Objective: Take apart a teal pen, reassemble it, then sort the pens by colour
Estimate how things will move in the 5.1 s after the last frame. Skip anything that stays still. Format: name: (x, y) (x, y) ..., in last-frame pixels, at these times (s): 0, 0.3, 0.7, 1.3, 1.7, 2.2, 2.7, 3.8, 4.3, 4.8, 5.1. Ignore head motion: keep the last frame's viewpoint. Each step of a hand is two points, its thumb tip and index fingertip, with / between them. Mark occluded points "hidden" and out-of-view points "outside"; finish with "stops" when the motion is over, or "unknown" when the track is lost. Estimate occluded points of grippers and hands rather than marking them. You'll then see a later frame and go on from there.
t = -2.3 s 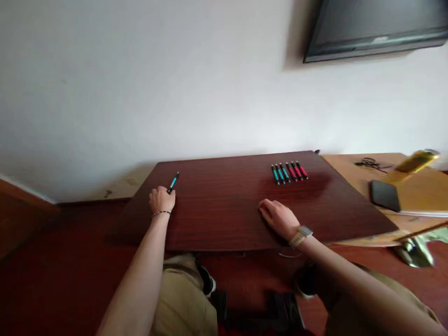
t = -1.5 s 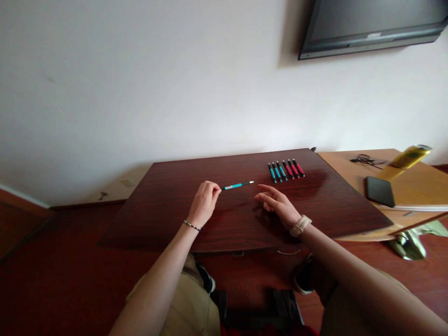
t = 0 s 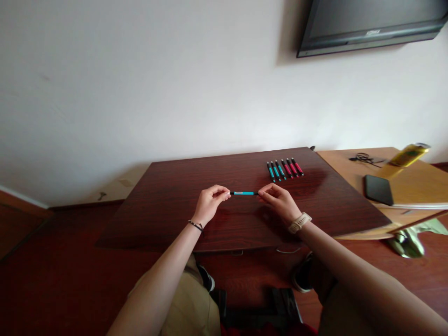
left hand: (229, 193)/(229, 193) (228, 192)/(228, 193) (232, 197)/(232, 193) (229, 191)/(231, 205) (229, 191)/(230, 205) (235, 196)/(234, 201) (237, 198)/(234, 199) (242, 207)/(243, 206) stops
right hand: (261, 193)/(262, 195) (259, 195)/(260, 194) (260, 193)/(261, 197) (257, 197)/(258, 196) (257, 197)/(258, 195) (256, 198)/(257, 195) (256, 198)/(256, 196) (257, 196)/(254, 193) (266, 186)/(263, 185) stops

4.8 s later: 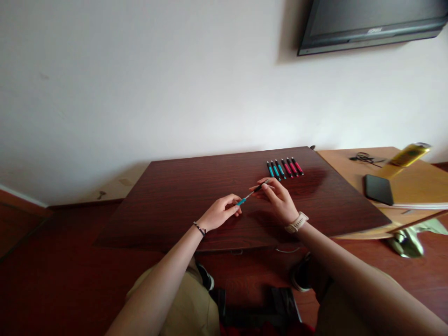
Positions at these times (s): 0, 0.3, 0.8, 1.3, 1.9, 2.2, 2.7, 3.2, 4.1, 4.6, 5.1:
teal pen barrel: (241, 202) (240, 201) (238, 202) (224, 198) (211, 194) (212, 195) (210, 200) stops
black pen grip section: (258, 189) (256, 189) (253, 191) (257, 188) (257, 195) (254, 195) (247, 202) (246, 201) (248, 202) (254, 192) (257, 188)
silver pen tip: (265, 183) (265, 183) (265, 184) (264, 185) (259, 186) (253, 189) (243, 202) hidden hidden hidden hidden
white ink refill: (249, 195) (248, 195) (244, 198) (229, 188) (215, 188) stops
left hand: (241, 207)/(243, 206) (240, 206)/(243, 205) (241, 204)/(245, 203) (225, 194)/(226, 198) (215, 192)/(214, 194) (217, 192)/(214, 192) (243, 200)/(244, 201) (243, 198)/(241, 207) (237, 196)/(235, 203) (239, 196)/(243, 197) (244, 197)/(247, 195)
right hand: (265, 185)/(261, 185) (263, 187)/(260, 186) (260, 190)/(255, 189) (264, 185)/(261, 184) (257, 192)/(255, 191) (252, 200)/(252, 193) (248, 204)/(245, 204) (247, 205)/(250, 205) (248, 205)/(247, 204) (254, 196)/(254, 195) (259, 192)/(257, 191)

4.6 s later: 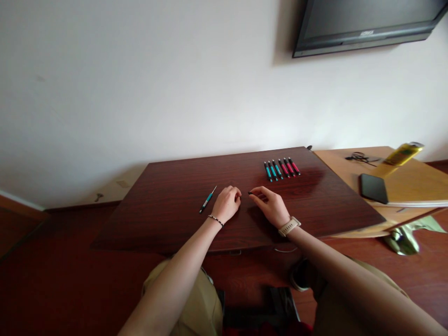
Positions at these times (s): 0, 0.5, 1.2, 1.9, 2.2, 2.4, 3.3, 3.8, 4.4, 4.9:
teal pen barrel: (207, 201) (207, 201) (207, 201) (207, 201) (209, 198) (210, 197) (216, 190) (231, 201) (228, 201) (226, 202)
black pen grip section: (250, 193) (253, 189) (234, 195) stops
white ink refill: (214, 189) (214, 189) hidden hidden hidden hidden (224, 184) (240, 198) (239, 199) (236, 197)
left hand: (237, 197)/(241, 198) (242, 197)/(244, 195) (236, 201)/(238, 190) (236, 201)/(237, 190) (231, 199)/(233, 188) (217, 192)/(215, 189) (216, 192)/(216, 192) (231, 203)/(235, 201) (233, 203)/(233, 209) (239, 203)/(239, 197)
right hand: (251, 197)/(251, 196) (255, 192)/(254, 191) (249, 195)/(250, 194) (256, 193)/(255, 192) (257, 192)/(254, 192) (259, 190)/(254, 190) (254, 193)/(252, 186) (247, 199)/(246, 197) (247, 199)/(248, 198) (245, 199)/(244, 200)

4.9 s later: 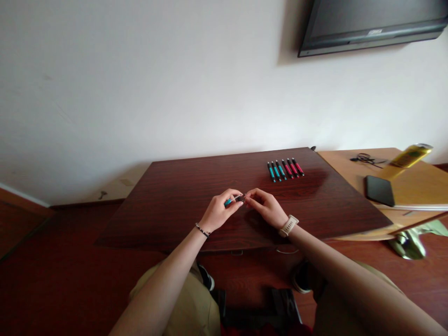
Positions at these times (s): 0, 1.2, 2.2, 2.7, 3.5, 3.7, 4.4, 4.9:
white ink refill: (238, 197) (229, 189) (241, 192) (242, 199) (239, 195) (223, 191) stops
small pen spring: (243, 195) hidden hidden hidden hidden (230, 194) (230, 194) hidden
left hand: (241, 204)/(241, 197) (229, 197)/(226, 196) (238, 198)/(237, 200) (239, 203)/(237, 206) (231, 203)/(230, 207) (221, 198)/(218, 204) (221, 201)/(219, 205) (230, 202)/(230, 193)
right hand: (247, 200)/(246, 200) (251, 197)/(248, 198) (250, 199)/(249, 192) (249, 197)/(250, 198) (249, 196)/(247, 190) (251, 196)/(250, 187) (255, 195)/(253, 188) (250, 199)/(248, 195)

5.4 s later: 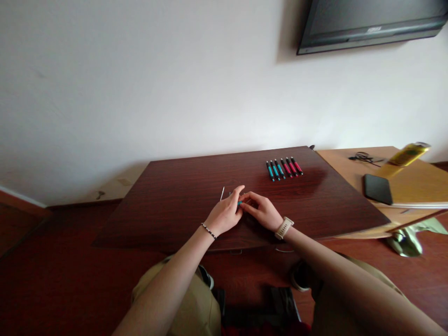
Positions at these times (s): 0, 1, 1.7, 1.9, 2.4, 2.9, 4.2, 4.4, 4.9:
teal pen barrel: (239, 203) (241, 193) stops
left hand: (239, 208)/(244, 188) (228, 195)/(229, 197) (228, 191)/(226, 200) (228, 189)/(223, 201) (226, 187)/(221, 201) (224, 186)/(219, 203) (191, 194)/(195, 195) (193, 195)/(196, 195) (193, 190)/(197, 182)
right hand: (242, 205)/(240, 202) (252, 193)/(255, 194) stops

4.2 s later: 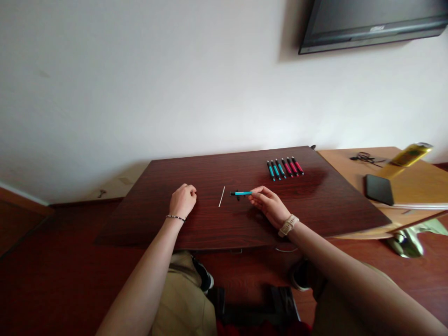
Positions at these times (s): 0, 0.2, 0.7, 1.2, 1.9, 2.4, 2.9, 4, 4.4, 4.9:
teal pen barrel: (242, 193) (242, 193) (242, 193) (241, 192) (237, 190) (210, 191) (205, 193) stops
left hand: (192, 193)/(196, 193) (194, 194)/(197, 194) (195, 189)/(198, 181) (232, 193)/(233, 192) (227, 190)/(228, 189) (205, 195)/(206, 196) (202, 202)/(202, 203) (201, 202)/(198, 204) stops
right hand: (254, 193)/(256, 195) (255, 194)/(256, 195) (254, 193)/(256, 195) (253, 193)/(254, 194) (251, 194)/(248, 193) (253, 194)/(249, 194) (252, 195)/(245, 195) (253, 194)/(246, 195) (252, 194)/(246, 195) (250, 197)/(244, 198)

